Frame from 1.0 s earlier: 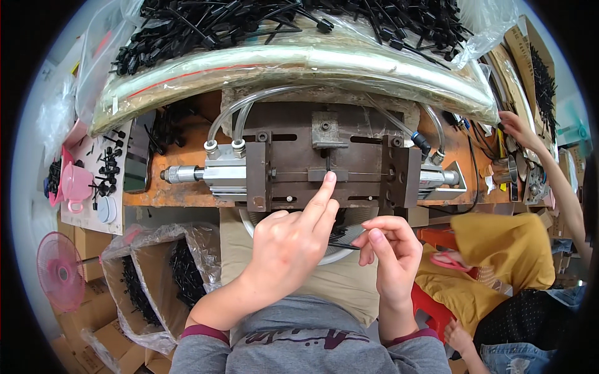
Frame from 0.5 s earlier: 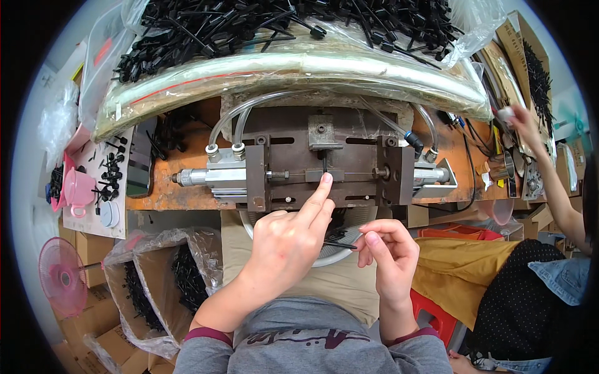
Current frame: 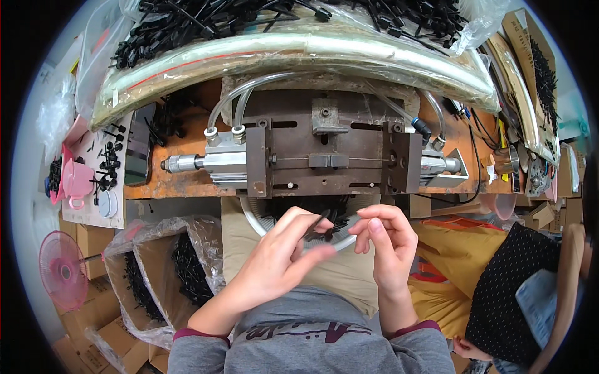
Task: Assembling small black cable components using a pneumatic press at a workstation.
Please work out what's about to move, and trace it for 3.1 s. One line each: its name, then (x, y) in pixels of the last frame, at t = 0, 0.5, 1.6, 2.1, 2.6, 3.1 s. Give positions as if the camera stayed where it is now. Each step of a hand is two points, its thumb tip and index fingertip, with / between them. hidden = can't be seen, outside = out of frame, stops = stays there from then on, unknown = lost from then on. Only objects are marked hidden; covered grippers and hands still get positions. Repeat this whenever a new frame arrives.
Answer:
black plastic stem component: (313, 227) (331, 258) (243, 227) (152, 181) (92, 143) hidden
black plastic stem component: (352, 219) hidden (316, 226) (329, 229) (339, 231) hidden
left hand: (330, 246)/(326, 227) (334, 249)/(352, 265) (276, 231)/(275, 206) (98, 33)/(94, 29) (95, 152)/(106, 147) (150, 123)/(146, 122)
right hand: (369, 224)/(361, 210) (353, 219)/(340, 220) (322, 232)/(324, 216) (311, 220)/(305, 200) (354, 234)/(347, 224) (309, 260)/(298, 244)

